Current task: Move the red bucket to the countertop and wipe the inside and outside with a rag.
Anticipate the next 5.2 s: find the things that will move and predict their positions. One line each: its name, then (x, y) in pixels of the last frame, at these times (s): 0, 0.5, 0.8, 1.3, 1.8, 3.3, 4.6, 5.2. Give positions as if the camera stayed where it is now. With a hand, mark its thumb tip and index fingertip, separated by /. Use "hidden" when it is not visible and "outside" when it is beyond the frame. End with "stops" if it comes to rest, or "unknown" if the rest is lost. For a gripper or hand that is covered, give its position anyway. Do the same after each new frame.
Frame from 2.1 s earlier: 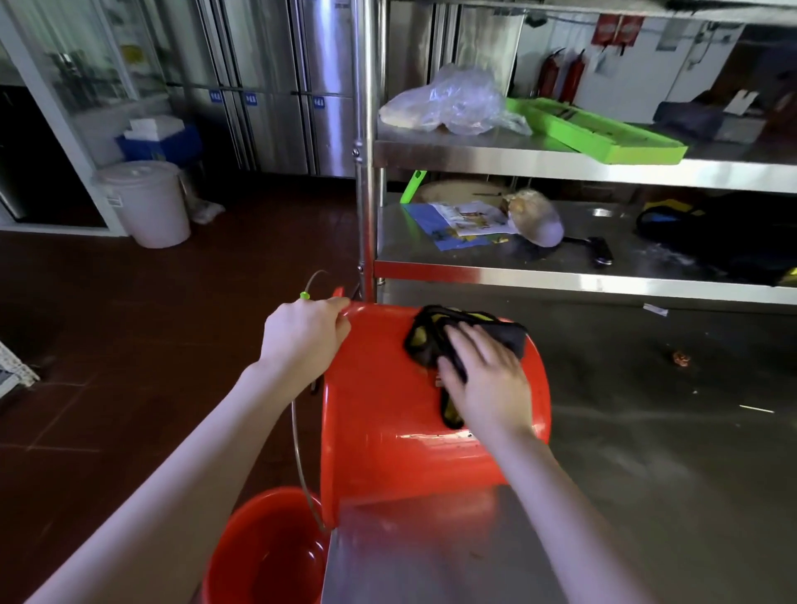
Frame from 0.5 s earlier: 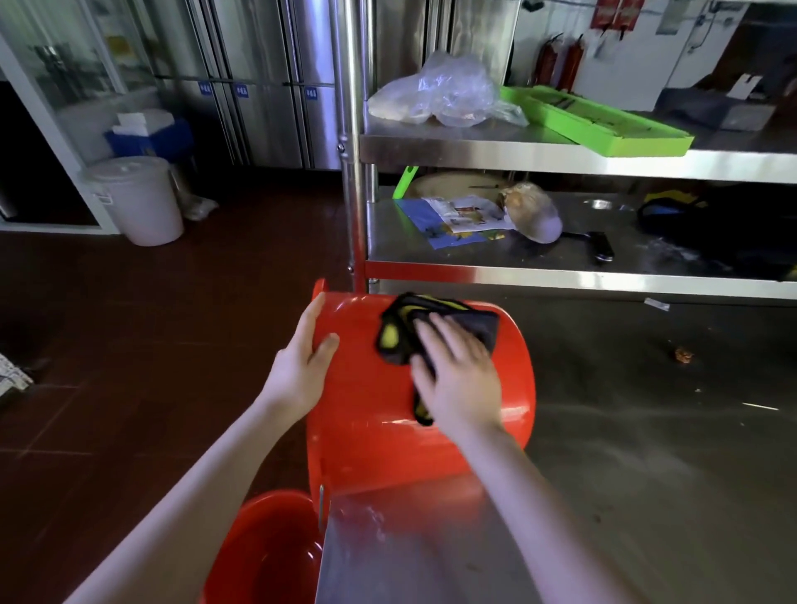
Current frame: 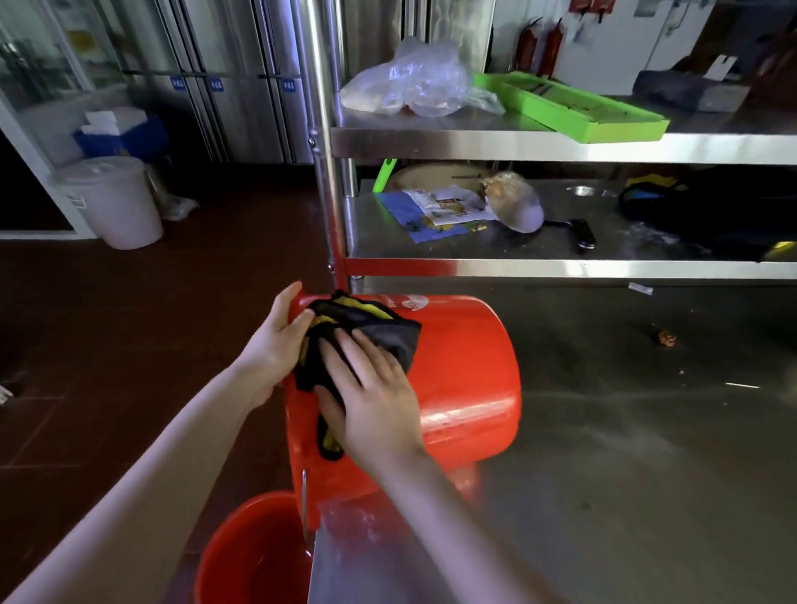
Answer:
red plastic bucket: (398, 392) (385, 389) (391, 391) (390, 391) (396, 380) (396, 394) (373, 437) (369, 467)
black and yellow rag: (352, 351) (433, 332) (375, 352) (365, 355) (447, 327) (347, 370) (476, 409) (392, 345)
left hand: (312, 305)/(305, 279) (293, 295)/(283, 283) (296, 292)/(289, 281) (303, 274)/(268, 288) (307, 336)/(277, 303) (299, 298)/(281, 286) (304, 394)/(268, 337) (294, 422)/(251, 365)
right hand: (322, 381)/(328, 340) (403, 352)/(409, 324) (369, 377)/(367, 340) (351, 395)/(348, 353) (433, 350)/(440, 323) (331, 417)/(312, 375) (448, 483)/(439, 429) (355, 359)/(355, 329)

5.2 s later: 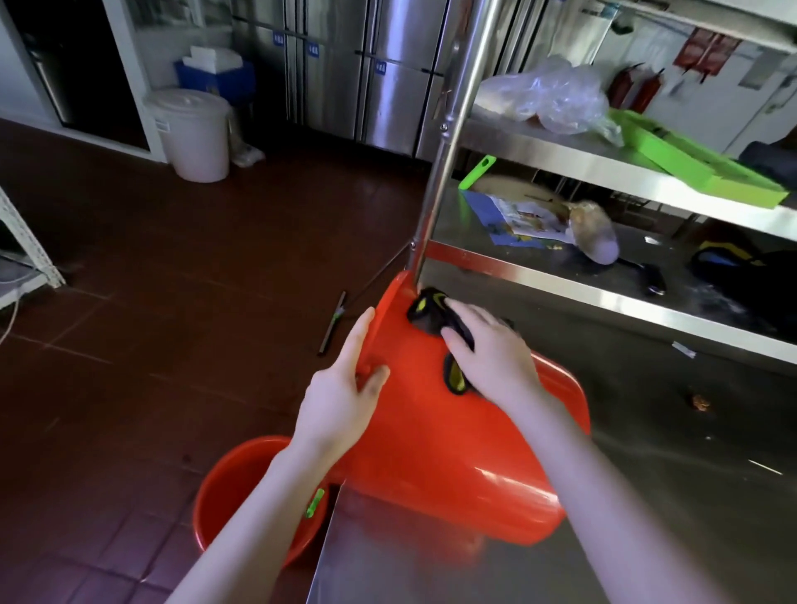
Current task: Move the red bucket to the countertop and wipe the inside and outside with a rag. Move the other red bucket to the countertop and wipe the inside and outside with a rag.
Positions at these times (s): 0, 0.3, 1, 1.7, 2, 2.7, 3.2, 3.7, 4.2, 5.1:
red plastic bucket: (448, 417) (448, 411) (418, 351) (318, 381) (258, 368) (124, 363) (197, 322) (256, 324) (278, 366) (277, 377)
black and yellow rag: (451, 330) (539, 403) (499, 481) (476, 492) stops
left hand: (387, 363)/(371, 303) (397, 360)/(378, 298) (359, 372)/(369, 288) (290, 468)/(334, 405) (219, 485)/(283, 421) (61, 480)/(36, 399) (121, 382)/(91, 348) (207, 365)/(209, 348) (236, 390)/(242, 374) (227, 428)/(227, 418)
right hand: (446, 327)/(446, 301) (531, 421)/(540, 383) (546, 515)/(536, 475) (425, 402)/(435, 362) (343, 383)/(390, 355) (202, 395)/(253, 361) (256, 341)/(289, 313) (290, 346)/(315, 324) (303, 400)/(323, 391) (303, 450)/(315, 440)

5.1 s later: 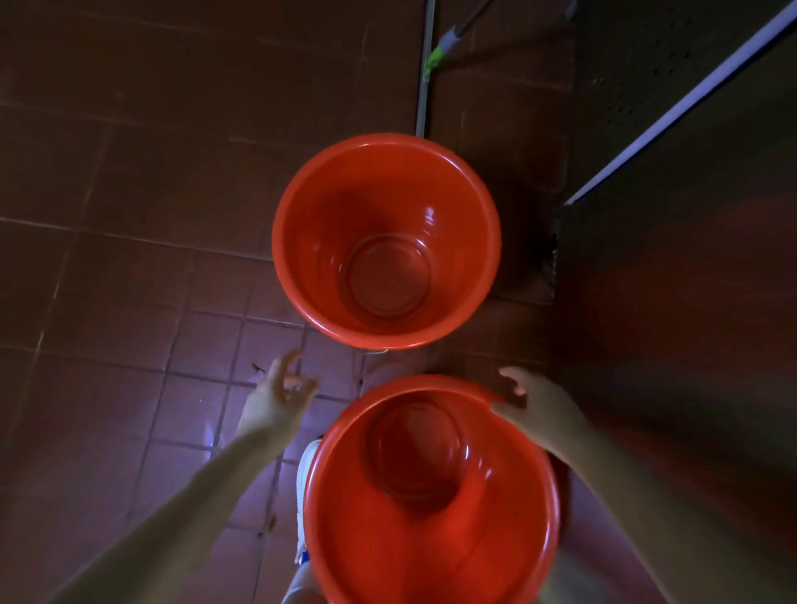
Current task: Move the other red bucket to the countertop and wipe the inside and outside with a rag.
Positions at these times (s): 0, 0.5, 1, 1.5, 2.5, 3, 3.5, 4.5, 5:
red plastic bucket: (431, 498) (427, 506) outside hidden hidden hidden hidden hidden hidden
left hand: (315, 381)/(306, 354) (325, 563)/(312, 521) outside unknown
right hand: (491, 408)/(501, 371) (536, 477)/(537, 424) outside/(598, 518) unknown

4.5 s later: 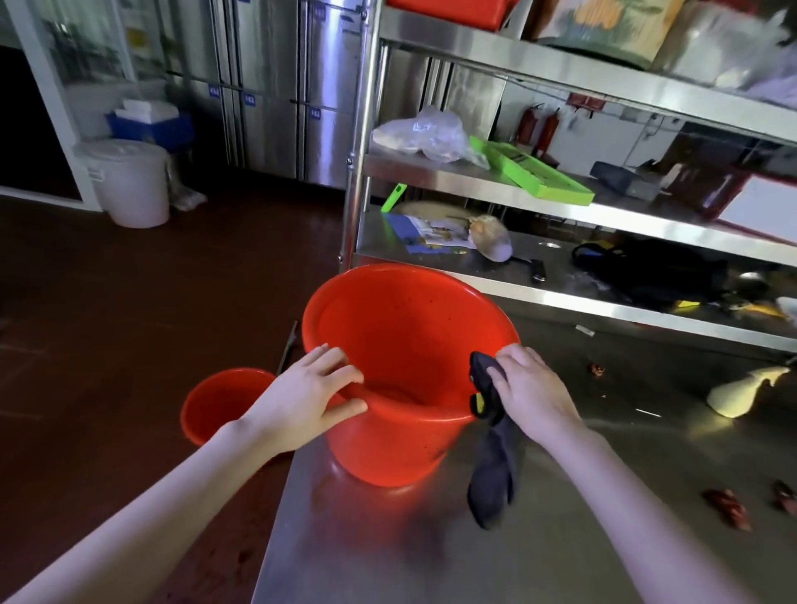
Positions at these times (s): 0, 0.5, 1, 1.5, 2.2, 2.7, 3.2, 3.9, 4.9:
red plastic bucket: (405, 367) (410, 362) (417, 364) (412, 364) (423, 360) (413, 360) (424, 360) (422, 355) (430, 358)
black and yellow rag: (494, 436) (475, 438) (462, 430) (476, 397) (479, 392) (491, 372) (499, 398) (489, 401) (482, 390)
left hand: (366, 401)/(362, 383) (407, 415)/(390, 403) (418, 420)/(397, 410) (434, 418)/(413, 412) (392, 395)/(389, 381) (420, 403)/(412, 393) (362, 377)/(369, 363) (413, 396)/(409, 385) (400, 392)/(392, 376)
right hand: (491, 368)/(496, 372) (464, 376)/(472, 403) (434, 390)/(439, 417) (465, 376)/(471, 407) (462, 370)/(465, 398) (493, 352)/(496, 378) (497, 356)/(500, 380) (489, 354)/(495, 380) (470, 368)/(468, 392)

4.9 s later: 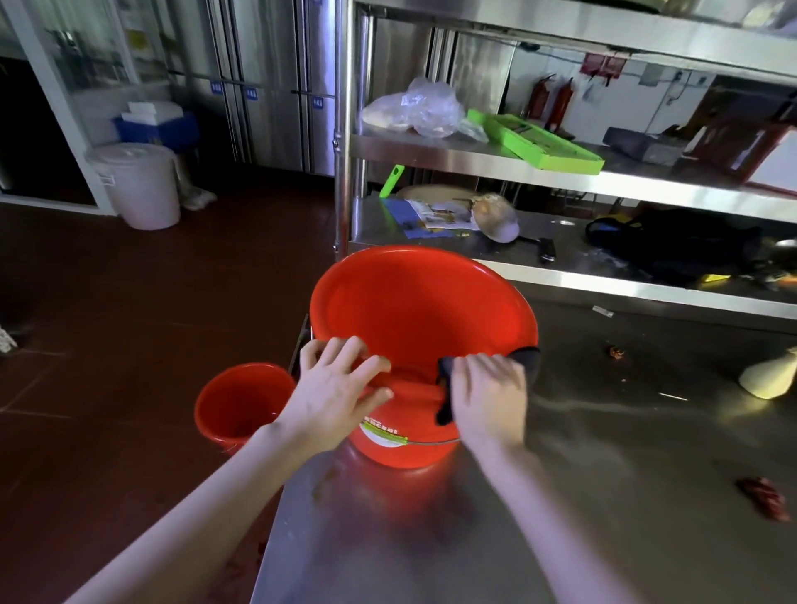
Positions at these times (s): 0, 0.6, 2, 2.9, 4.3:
red plastic bucket: (421, 349) (407, 345) (399, 356) (409, 360) (377, 367)
black and yellow rag: (483, 380) (485, 367) (457, 410) (476, 449) (396, 508)
left hand: (388, 386)/(382, 369) (409, 388)/(403, 376) (410, 419)/(403, 400) (373, 403)/(368, 389) (279, 447)/(261, 397)
right hand: (465, 357)/(464, 384) (468, 345)/(464, 371) (429, 374)/(430, 406) (457, 374)/(466, 402) (385, 517)/(365, 502)

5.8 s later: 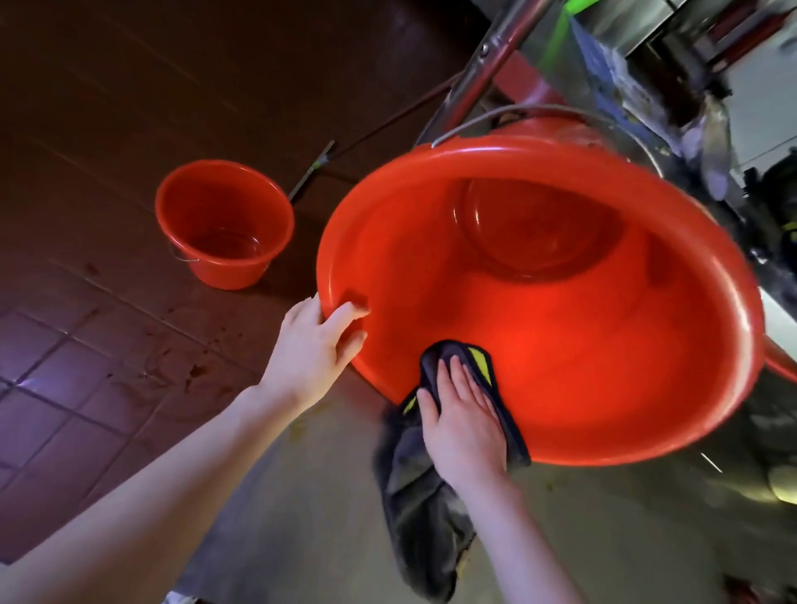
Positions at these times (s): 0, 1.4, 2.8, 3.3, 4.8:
red plastic bucket: (538, 293) (530, 282) (560, 320) (550, 296) (519, 269)
black and yellow rag: (442, 461) (387, 411) (417, 432) (430, 395) (429, 350)
left hand: (357, 334)/(359, 312) (365, 334)/(360, 314) (391, 349)/(385, 308) (389, 341)/(383, 295) (372, 339)/(352, 287)
right hand: (421, 385)/(444, 349) (404, 329)/(424, 301) (418, 360)/(438, 324) (424, 337)/(438, 301) (439, 288)/(459, 268)

